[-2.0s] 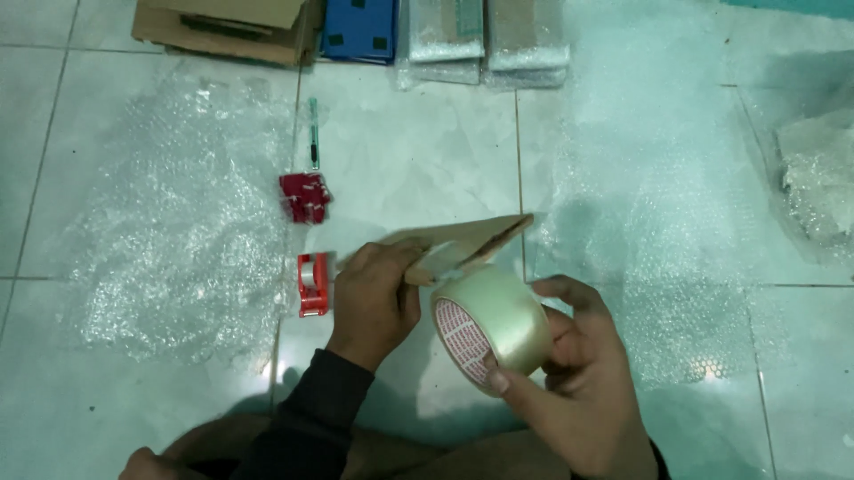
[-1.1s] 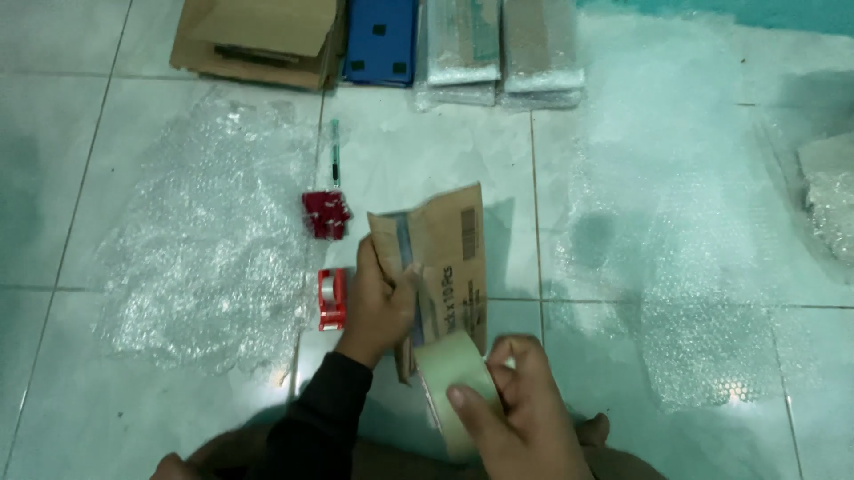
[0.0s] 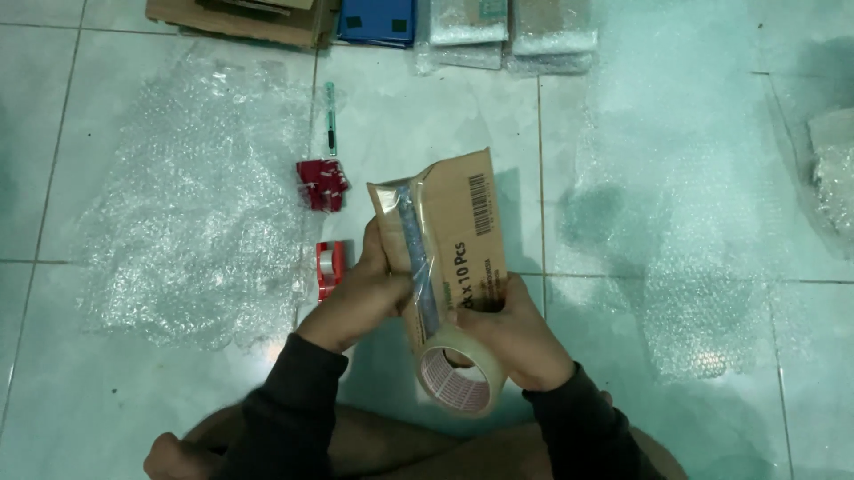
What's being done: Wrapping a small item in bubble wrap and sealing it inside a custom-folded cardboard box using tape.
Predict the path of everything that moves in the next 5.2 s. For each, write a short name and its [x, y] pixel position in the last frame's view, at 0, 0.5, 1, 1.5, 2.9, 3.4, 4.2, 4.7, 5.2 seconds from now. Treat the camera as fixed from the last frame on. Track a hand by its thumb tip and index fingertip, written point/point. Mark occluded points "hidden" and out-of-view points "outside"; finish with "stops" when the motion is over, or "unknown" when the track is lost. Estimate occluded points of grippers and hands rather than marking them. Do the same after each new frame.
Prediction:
folded cardboard package: [447, 256] [450, 226] [420, 201] [371, 179] [396, 183] [414, 188] [421, 192] [390, 158] [387, 159]
roll of clear packing tape: [460, 372] [462, 355] [434, 359] [431, 369] hidden hidden hidden [456, 354] [457, 349]
left hand: [408, 288]/[391, 213] [432, 274]/[426, 250] [412, 246]/[399, 225] [368, 220]/[359, 206] [379, 227]/[379, 206] [390, 259]/[394, 208] [414, 265]/[406, 215] [393, 249]/[386, 207] [391, 247]/[387, 216]
right hand: [436, 307]/[470, 280] [465, 318]/[490, 256] [427, 375]/[447, 318] [422, 374]/[449, 313] [430, 320]/[409, 308] [447, 314]/[441, 278] [453, 312]/[446, 287] [456, 328]/[445, 351] [451, 324]/[442, 346]

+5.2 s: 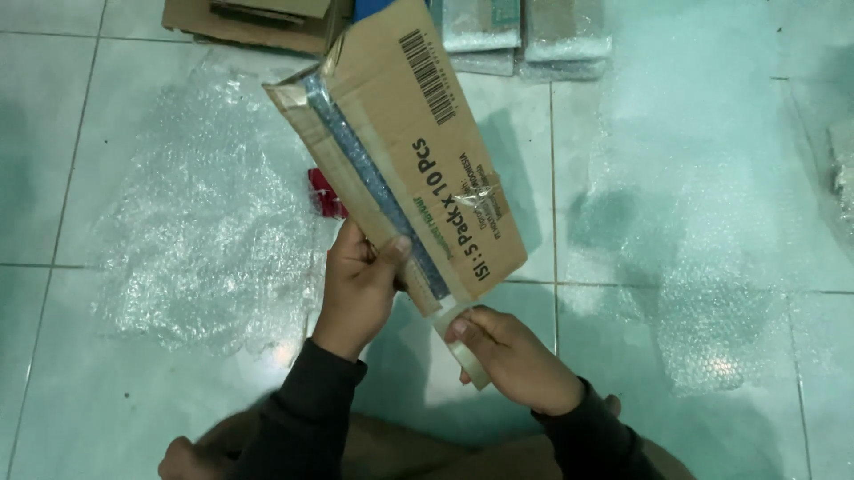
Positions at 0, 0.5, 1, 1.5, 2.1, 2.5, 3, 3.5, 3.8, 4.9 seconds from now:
folded cardboard package: [399, 157] [417, 172] [414, 167] [434, 170] [446, 176] [443, 179] [437, 188] [421, 202] [440, 185] [505, 233]
roll of clear packing tape: [467, 349] [464, 340] hidden hidden hidden hidden hidden hidden hidden [517, 304]
left hand: [401, 246]/[397, 214] [417, 258]/[416, 228] [409, 250]/[412, 229] [419, 265]/[428, 244] [412, 247]/[434, 230] [420, 239]/[434, 245] [391, 214]/[411, 231] [325, 181]/[359, 193] [408, 225]/[411, 197] [453, 279]/[461, 234]
right hand: [461, 324]/[451, 346] [464, 307]/[435, 309] [463, 307]/[451, 273] [457, 312]/[459, 272] [457, 309]/[461, 269] [452, 308]/[456, 272] [448, 312]/[448, 276] [442, 320]/[441, 292] [459, 324]/[457, 283] [519, 356]/[556, 248]

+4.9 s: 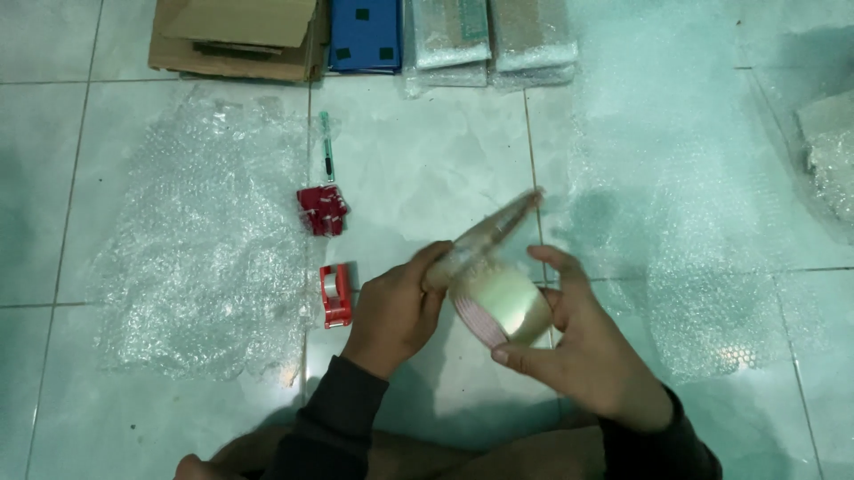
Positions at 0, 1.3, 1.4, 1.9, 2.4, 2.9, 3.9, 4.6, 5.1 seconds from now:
folded cardboard package: [480, 240] [444, 294] [446, 308] [450, 332] [434, 341] [442, 330] stops
roll of clear packing tape: [500, 308] [440, 325] [439, 331] [433, 355] [439, 358] [455, 368] [432, 360] stops
green utility knife: [326, 147] [326, 147] [326, 147] [326, 147] [326, 147] [326, 147] [483, 234] [465, 250] [460, 270]
left hand: [438, 288]/[442, 244] [421, 285]/[410, 265] [416, 292]/[401, 264] [425, 309]/[430, 309] [439, 312]/[435, 301] [457, 318]/[459, 303] [442, 313]/[433, 287] [429, 291]/[435, 304] [434, 295]/[439, 314]
right hand: [505, 358]/[534, 250] [433, 332]/[445, 285] [432, 329]/[438, 296] [442, 334]/[464, 297] [433, 297]/[463, 263] [332, 174]/[317, 168] [489, 261]/[479, 248] [484, 245]/[488, 259] [475, 262]/[485, 270]

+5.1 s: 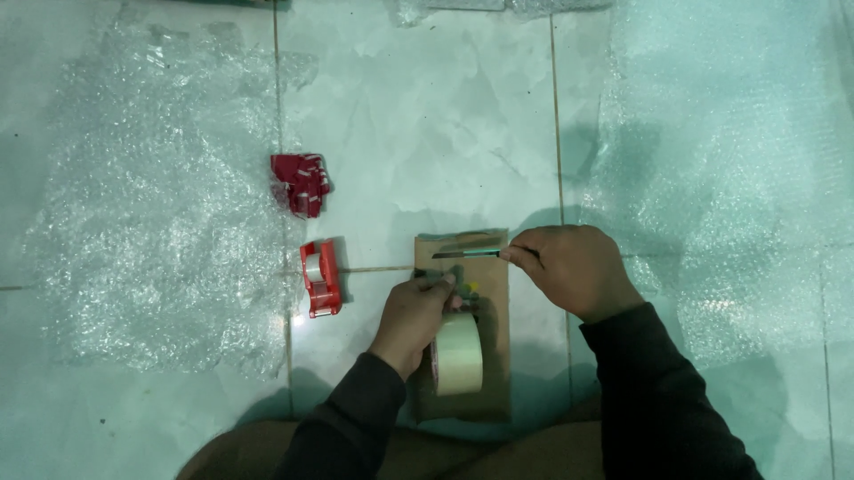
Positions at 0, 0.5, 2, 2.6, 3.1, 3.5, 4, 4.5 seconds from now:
roll of clear packing tape: [456, 353] [457, 354] [457, 359] [461, 362] [457, 359] [459, 359] [454, 359] [458, 374]
green utility knife: [488, 252] [490, 253] [490, 266] [535, 250] [518, 189] [529, 183] stops
left hand: [454, 279]/[456, 294] [453, 280]/[457, 296] [454, 284]/[456, 294] [457, 287]/[461, 297] [453, 284]/[458, 299] [458, 284]/[459, 298] [458, 284]/[459, 298] [464, 297]/[467, 310]
right hand: [508, 246]/[517, 252] [507, 251]/[511, 253] [504, 260]/[519, 272] [563, 243]/[562, 247] [538, 215]/[527, 194] [526, 214]/[536, 181] [469, 258]/[434, 245] [452, 258]/[442, 229]

